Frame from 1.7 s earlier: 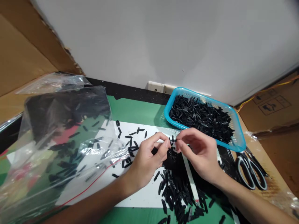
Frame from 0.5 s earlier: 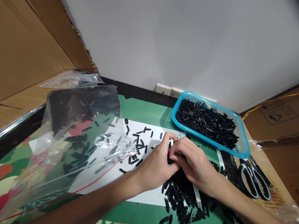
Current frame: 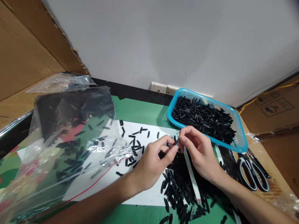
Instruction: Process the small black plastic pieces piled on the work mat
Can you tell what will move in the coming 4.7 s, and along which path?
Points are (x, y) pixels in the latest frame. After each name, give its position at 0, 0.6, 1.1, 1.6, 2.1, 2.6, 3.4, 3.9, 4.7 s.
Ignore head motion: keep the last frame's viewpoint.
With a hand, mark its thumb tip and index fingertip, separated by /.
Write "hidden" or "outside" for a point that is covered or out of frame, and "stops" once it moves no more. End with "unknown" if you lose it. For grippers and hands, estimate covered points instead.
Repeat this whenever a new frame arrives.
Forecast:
small black plastic piece: (176, 142) (175, 142) (174, 143) (186, 133) hidden hidden hidden hidden hidden
left hand: (180, 147)/(176, 152) (177, 143)/(176, 152) (176, 144)/(174, 153) (171, 141)/(172, 151) (166, 135)/(171, 145) (169, 136)/(170, 152) (173, 142)/(168, 155) stops
right hand: (180, 135)/(181, 143) (177, 138)/(177, 150) (176, 142)/(178, 153) (188, 136)/(189, 145) (167, 161)/(163, 160) (177, 143)/(176, 144) (180, 135)/(176, 139) (173, 142)/(172, 146) (178, 138)/(174, 147)

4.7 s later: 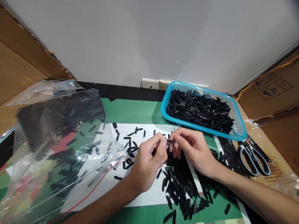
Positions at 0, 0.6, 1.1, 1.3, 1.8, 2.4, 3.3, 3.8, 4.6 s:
handful of small black plastic pieces: (154, 152) (156, 153) (154, 152) (155, 153) (160, 158) (158, 164) (161, 165) (159, 161) (154, 153)
small black plastic piece: (169, 141) (170, 141) (170, 141) (169, 141) (181, 124) hidden hidden hidden hidden
left hand: (167, 140)/(164, 155) (170, 141)/(165, 156) (168, 139)/(164, 154) (168, 140)/(164, 157) (165, 138)/(167, 152) (160, 137)/(169, 146) (168, 137)/(170, 152) (169, 137)/(167, 152) (171, 140)/(168, 150)
right hand: (172, 136)/(170, 145) (167, 142)/(172, 149) (172, 138)/(173, 147) (165, 145)/(170, 150) (183, 127)/(179, 128) (164, 160)/(156, 159) (173, 163)/(164, 172) (175, 139)/(175, 138) (168, 144)/(171, 142)

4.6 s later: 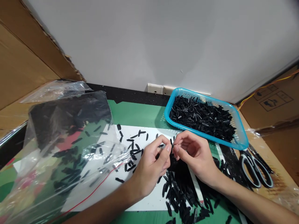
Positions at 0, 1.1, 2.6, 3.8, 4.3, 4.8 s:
long white strip: (194, 180) (194, 180) (221, 153) (224, 166) (221, 180) (203, 195)
handful of small black plastic pieces: (158, 156) (161, 160) (154, 164) stops
left hand: (175, 144)/(171, 154) (170, 141)/(165, 154) (169, 143)/(163, 155) (172, 146)/(164, 156) (171, 141)/(167, 151) (172, 145)/(168, 152)
right hand: (171, 147)/(174, 147) (179, 143)/(177, 146) (183, 160)/(194, 161) (184, 159)/(187, 166) (184, 154)/(183, 165) (182, 160)/(181, 169)

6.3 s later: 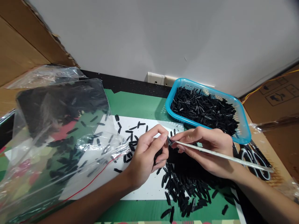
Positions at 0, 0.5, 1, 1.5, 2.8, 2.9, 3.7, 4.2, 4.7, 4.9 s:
long white strip: (221, 155) (229, 164) (211, 186) (209, 189) (218, 170) (218, 172) (205, 185) (211, 167) (214, 163) (214, 165)
handful of small black plastic pieces: (157, 155) (157, 157) (156, 156) (157, 159) (151, 147) (152, 147) (157, 157) (153, 147) stops
small black plastic piece: (169, 140) (170, 142) (170, 139) (172, 139) (169, 136) (169, 135) (170, 136) (164, 130) (169, 133) (169, 133)
left hand: (168, 133)/(165, 144) (171, 136)/(164, 149) (170, 132)/(165, 145) (172, 134)/(167, 145) (170, 133)/(164, 145) (171, 133)/(166, 145) (170, 133)/(165, 144) (163, 126)/(159, 138) (172, 130)/(164, 143) (172, 131)/(164, 143)
right hand: (178, 148)/(184, 152) (184, 154)/(185, 161) (187, 152)/(183, 163) (188, 156)/(187, 168) (182, 148)/(180, 154) (181, 147)/(182, 154) (185, 149)/(184, 159) (182, 141)/(180, 147) (178, 146)/(179, 151) (177, 147)/(180, 152)

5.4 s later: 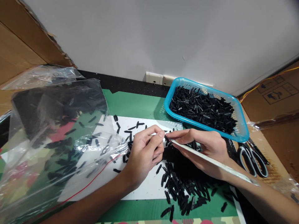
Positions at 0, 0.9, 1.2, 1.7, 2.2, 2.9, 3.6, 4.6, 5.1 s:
long white strip: (213, 161) (205, 186) (203, 188) (203, 169) (193, 168) (180, 164) stops
handful of small black plastic pieces: (153, 151) (156, 159) (157, 159) (152, 148) (152, 148) (153, 146) (152, 147) (153, 148) (154, 150)
small black plastic piece: (167, 133) (168, 137) (171, 137) (163, 130) (162, 129) (166, 131) (171, 138) (171, 139) (178, 132)
left hand: (170, 130)/(161, 143) (170, 132)/(166, 143) (172, 133)/(167, 145) (162, 123)/(158, 137) (160, 124)/(159, 137) (163, 126)/(161, 138) (168, 133)/(167, 142) (168, 136)/(169, 142) (169, 137)/(169, 145)
right hand: (176, 148)/(179, 151) (182, 154)/(180, 164) (187, 156)/(184, 167) (178, 141)/(177, 147) (175, 143)/(174, 149) (177, 137)/(173, 140) (175, 141)/(171, 142) (176, 141)/(173, 141) (184, 134)/(181, 138)

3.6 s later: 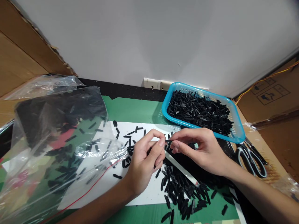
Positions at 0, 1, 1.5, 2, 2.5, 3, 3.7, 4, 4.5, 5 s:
handful of small black plastic pieces: (150, 151) (152, 153) (153, 154) (158, 159) (159, 162) (158, 158) (155, 153) (154, 153) (153, 154) (159, 160)
small black plastic piece: (169, 141) (169, 143) (176, 136) hidden hidden hidden hidden hidden hidden hidden
small black plastic piece: hidden hidden hidden hidden hidden (167, 144) (169, 143) (171, 143) (170, 141) (170, 136)
left hand: (166, 137)/(165, 146) (166, 140)/(168, 145) (167, 141)/(167, 149) (163, 137)/(168, 146) (159, 135)/(169, 143) (166, 135)/(167, 151) (170, 141)/(165, 155) (168, 140)/(163, 156) (168, 139)/(164, 154) (158, 135)/(167, 143)
right hand: (173, 144)/(169, 145) (174, 144)/(171, 145) (181, 137)/(178, 141) (183, 128)/(179, 127) (162, 167)/(160, 163) (171, 144)/(171, 146) (169, 144)/(169, 151) (169, 147)/(168, 150) (176, 144)/(173, 147) (175, 140)/(170, 139)

